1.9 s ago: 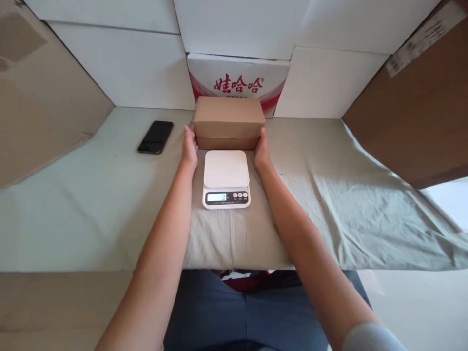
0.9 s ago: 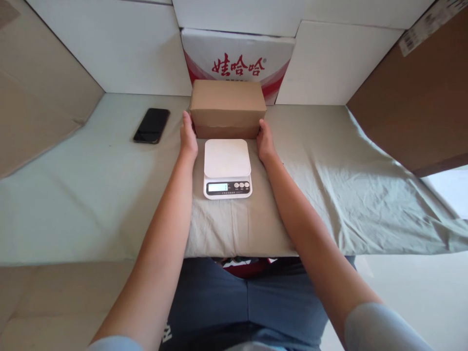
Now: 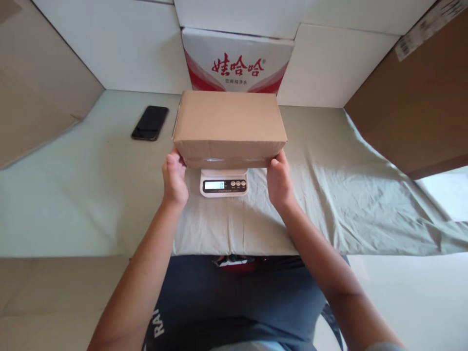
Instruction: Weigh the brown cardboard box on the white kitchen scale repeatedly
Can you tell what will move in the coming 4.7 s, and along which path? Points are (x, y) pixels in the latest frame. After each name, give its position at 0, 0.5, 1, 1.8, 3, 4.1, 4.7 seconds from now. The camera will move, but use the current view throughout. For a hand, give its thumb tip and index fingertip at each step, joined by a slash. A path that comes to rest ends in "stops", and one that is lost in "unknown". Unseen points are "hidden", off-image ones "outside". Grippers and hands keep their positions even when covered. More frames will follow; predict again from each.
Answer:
left hand: (166, 152)/(194, 139) (164, 158)/(195, 143) (163, 158)/(194, 143) (164, 161)/(193, 145) (133, 143)/(180, 140) (150, 139)/(181, 142) (158, 146)/(185, 144)
right hand: (269, 156)/(259, 137) (269, 158)/(259, 137) (270, 158)/(259, 137) (267, 160)/(257, 139) (278, 148)/(266, 141) (278, 146)/(265, 140) (280, 147)/(269, 134)

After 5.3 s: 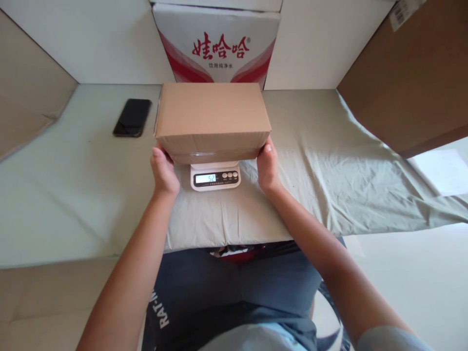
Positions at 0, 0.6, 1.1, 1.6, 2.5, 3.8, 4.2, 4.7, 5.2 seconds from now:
small brown cardboard box: (213, 123) (215, 98) (215, 93) (213, 96) (211, 98) (206, 81) (213, 112) (214, 122) (215, 123)
left hand: (148, 147)/(177, 130) (128, 118)/(173, 118) (156, 84)/(188, 99) (158, 93)/(186, 99) (158, 91)/(185, 98) (123, 84)/(182, 92) (136, 147)/(177, 125) (141, 155)/(180, 129) (140, 169)/(175, 132)

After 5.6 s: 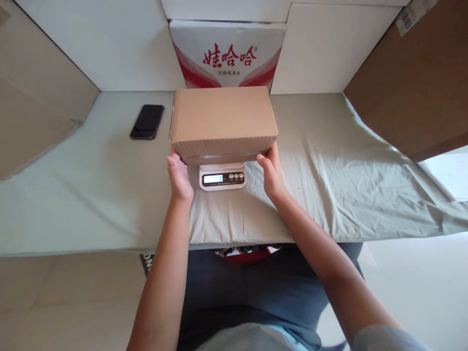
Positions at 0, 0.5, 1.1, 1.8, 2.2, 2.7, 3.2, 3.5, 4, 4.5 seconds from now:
left hand: (154, 160)/(186, 133) (154, 159)/(190, 138) (150, 162)/(183, 133) (148, 152)/(179, 130) (135, 146)/(172, 129) (145, 147)/(181, 131) (148, 148)/(182, 134) (147, 146)/(182, 136) (146, 147)/(183, 136) (149, 150)/(184, 136)
right hand: (254, 155)/(253, 130) (253, 155)/(253, 130) (259, 151)/(258, 125) (271, 142)/(266, 126) (269, 141)/(264, 130) (274, 141)/(266, 127) (277, 140)/(266, 127) (278, 140)/(266, 128) (278, 140)/(266, 128) (275, 142)/(265, 125)

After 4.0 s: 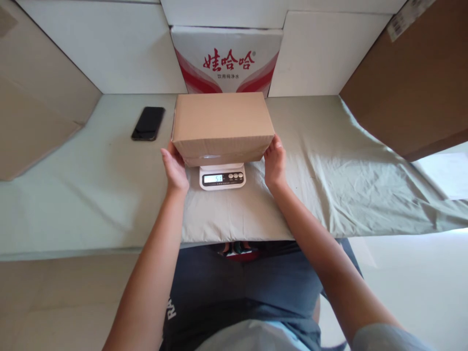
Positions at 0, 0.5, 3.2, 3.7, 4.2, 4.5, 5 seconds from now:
small brown cardboard box: (222, 130) (223, 130) (220, 104) (220, 104) (219, 104) (216, 97) (221, 118)
left hand: (148, 147)/(184, 137) (151, 151)/(185, 137) (169, 94)/(195, 105) (173, 108)/(193, 109) (172, 95)/(195, 107) (161, 92)/(186, 97) (158, 148)/(185, 143)
right hand: (276, 141)/(265, 130) (273, 142)/(263, 126) (253, 102)/(241, 104) unknown

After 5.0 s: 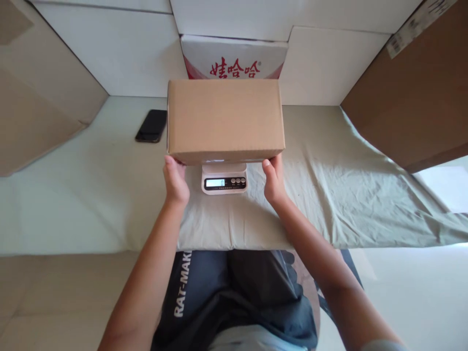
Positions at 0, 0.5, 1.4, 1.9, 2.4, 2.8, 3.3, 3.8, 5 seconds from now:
small brown cardboard box: (225, 123) (223, 131) stops
left hand: (161, 150)/(188, 146) (167, 155)/(190, 150) (170, 154)/(192, 149) (172, 152)/(193, 147) (139, 155)/(176, 139) (139, 157)/(177, 137) (142, 158)/(182, 140) (143, 160)/(185, 143) (145, 161)/(189, 142)
right hand: (263, 158)/(258, 132) (260, 159)/(253, 136) (262, 157)/(251, 137) (260, 154)/(249, 135) (280, 148)/(278, 129) (279, 148)/(273, 132) (274, 151)/(262, 135) (273, 152)/(259, 135) (276, 150)/(264, 130)

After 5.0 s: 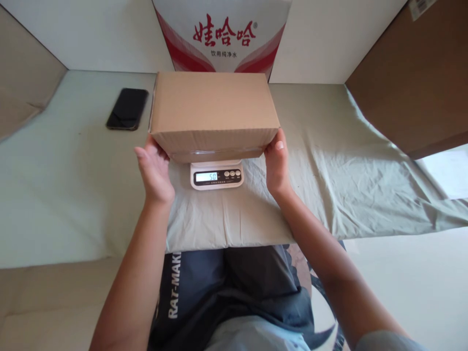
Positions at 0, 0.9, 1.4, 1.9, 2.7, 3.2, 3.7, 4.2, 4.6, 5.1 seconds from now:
small brown cardboard box: (214, 118) (218, 99) (211, 81) (213, 87) (213, 87) (212, 87) (217, 72) (211, 104) (211, 108) (212, 112)
left hand: (113, 156)/(173, 130) (115, 131)/(178, 117) (151, 77)/(182, 88) (159, 85)/(184, 95) (153, 81)/(170, 84) (157, 84)/(178, 91) (142, 93)/(179, 95) (146, 144)/(181, 128) (149, 148)/(184, 133) (145, 151)/(184, 136)
right hand: (277, 138)/(262, 114) (288, 120)/(258, 100) (253, 82)/(245, 73) (250, 91)/(241, 85) (249, 93)/(244, 83) unknown

